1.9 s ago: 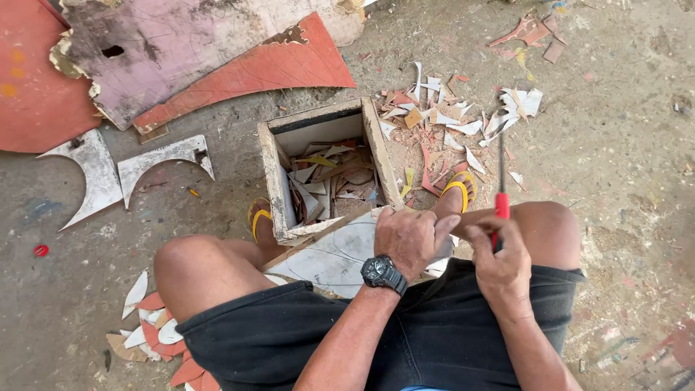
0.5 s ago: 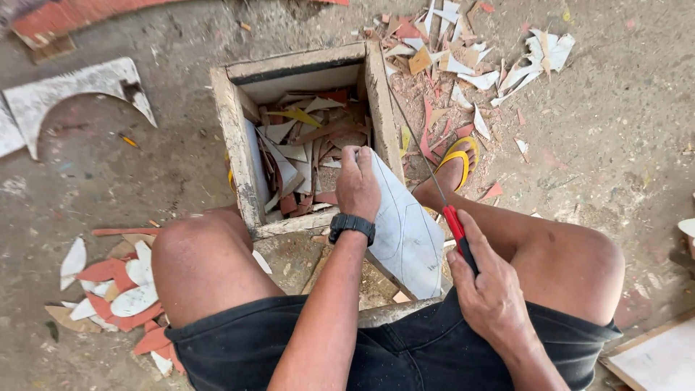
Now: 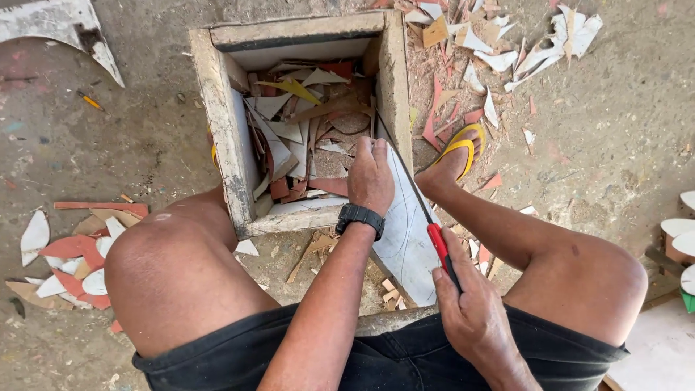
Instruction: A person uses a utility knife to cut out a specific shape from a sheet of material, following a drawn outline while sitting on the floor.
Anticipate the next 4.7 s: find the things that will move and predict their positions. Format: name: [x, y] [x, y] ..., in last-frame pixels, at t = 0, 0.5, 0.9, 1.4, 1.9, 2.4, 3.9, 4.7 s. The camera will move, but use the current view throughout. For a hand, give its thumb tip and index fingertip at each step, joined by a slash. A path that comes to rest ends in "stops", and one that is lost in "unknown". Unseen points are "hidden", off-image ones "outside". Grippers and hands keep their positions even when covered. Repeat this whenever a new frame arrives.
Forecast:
hand saw with red and black handle: [431, 224] [436, 226] [433, 227] [446, 238] [441, 238] [442, 236] [429, 205] [455, 197]
white board with drawn outlines: [404, 226] [412, 227] [409, 228] [414, 232] [414, 235] [414, 235] [407, 223] [422, 216]
left hand: [377, 141]/[379, 147] [394, 148]/[392, 151] [395, 151]/[394, 158] [394, 153]/[390, 159] [395, 154]/[391, 163] [394, 153]/[390, 163] [397, 151]/[398, 159] [416, 125]/[396, 132]
right hand: [438, 278]/[449, 232] [440, 278]/[451, 237] [437, 275]/[449, 235] [452, 296]/[462, 253] [446, 289]/[456, 250] [448, 288]/[457, 246] [432, 254]/[439, 212] [457, 246]/[466, 207]

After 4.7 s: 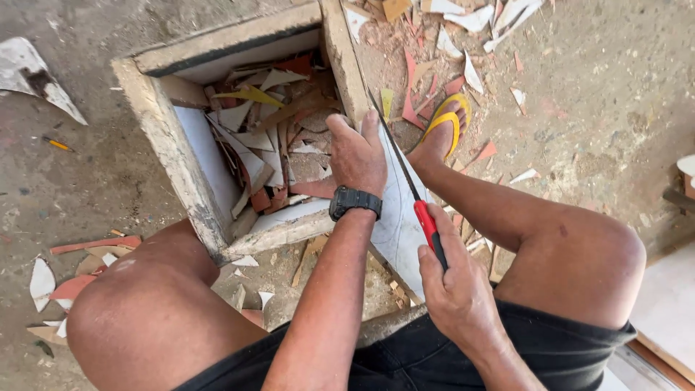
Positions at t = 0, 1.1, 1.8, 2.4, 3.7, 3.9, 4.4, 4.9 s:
hand saw with red and black handle: [418, 200] [424, 214] [409, 172] [397, 150] [395, 203] [422, 203] [409, 177] [399, 157]
left hand: [369, 113]/[350, 124] [372, 114]/[337, 99] stops
right hand: [426, 258]/[433, 207] [433, 271]/[441, 222] [415, 216]/[420, 175] [403, 186]/[405, 145] [401, 254]/[408, 203] [430, 255]/[437, 206] [416, 223]/[421, 178] [407, 199]/[407, 157]

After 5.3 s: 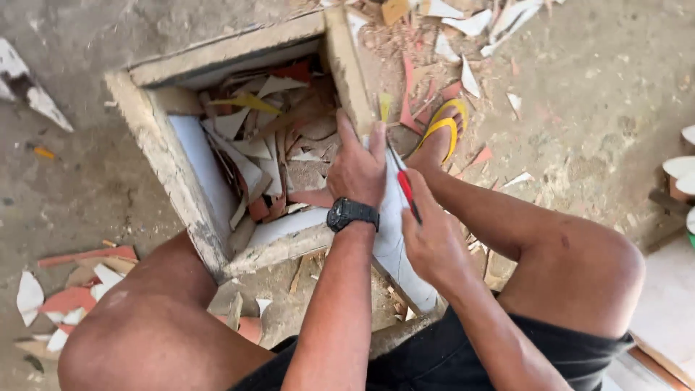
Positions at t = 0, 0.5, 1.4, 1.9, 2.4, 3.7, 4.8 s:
left hand: [377, 124]/[343, 112] [376, 114]/[340, 82] [375, 114]/[342, 80] [376, 115]/[342, 80] [369, 110]/[337, 77] [378, 109]/[347, 75] [384, 130]/[348, 109]

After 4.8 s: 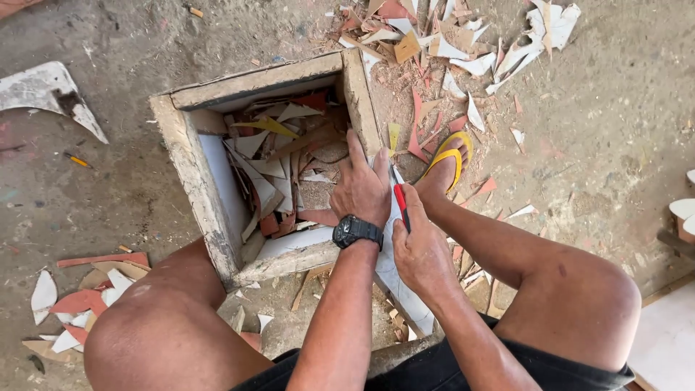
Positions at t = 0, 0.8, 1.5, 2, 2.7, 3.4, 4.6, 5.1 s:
hand saw with red and black handle: [397, 187] [407, 211] [399, 201] [399, 197] [427, 267] [436, 281] [403, 217] [414, 237]
left hand: [382, 151]/[348, 130] [376, 142]/[345, 128] [373, 147]/[344, 128] [387, 233]/[382, 169] [382, 252]/[380, 161] [387, 250]/[381, 161] [368, 167]/[338, 137] [379, 136]/[345, 111]
right hand: [397, 220]/[403, 181] [412, 246]/[415, 208] [405, 243]/[407, 199] [404, 237]/[407, 192] [433, 327]/[440, 274] [444, 341]/[447, 282] [410, 262]/[412, 213] [419, 291]/[422, 240]

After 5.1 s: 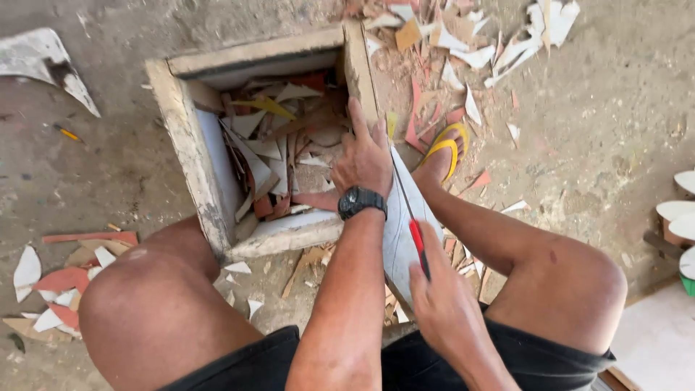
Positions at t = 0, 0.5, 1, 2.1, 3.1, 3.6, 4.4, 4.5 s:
hand saw with red and black handle: [413, 220] [400, 189] [397, 181] [395, 182] [392, 174] [392, 164] [451, 297] [453, 299]
right hand: [416, 272]/[420, 224] [406, 231]/[411, 188] [401, 218]/[403, 179] [399, 218]/[402, 178] [396, 209]/[401, 172] [395, 198]/[402, 160] [462, 363]/[469, 311] [464, 367]/[472, 316]

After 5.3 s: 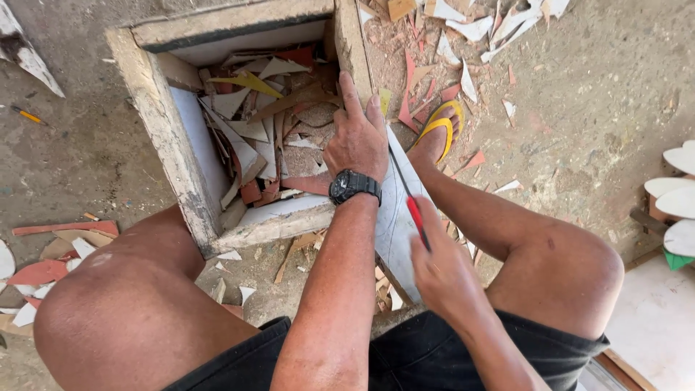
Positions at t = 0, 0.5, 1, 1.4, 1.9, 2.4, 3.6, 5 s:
hand saw with red and black handle: [410, 199] [427, 239] [422, 243] [391, 165] [395, 174] [417, 223] [395, 158] [424, 244]
left hand: [372, 100]/[342, 74] [371, 103]/[339, 78] [372, 102]/[340, 75] [369, 99]/[337, 71] [372, 103]/[339, 75] [373, 101]/[341, 72] [369, 191]/[381, 143] [367, 186]/[383, 156]
right hand: [416, 242]/[419, 198] [433, 294]/[440, 245] [428, 305]/[433, 253] [397, 206]/[400, 165] [404, 216]/[404, 173] [423, 274]/[425, 226] [400, 211]/[407, 163] [433, 323]/[445, 262]

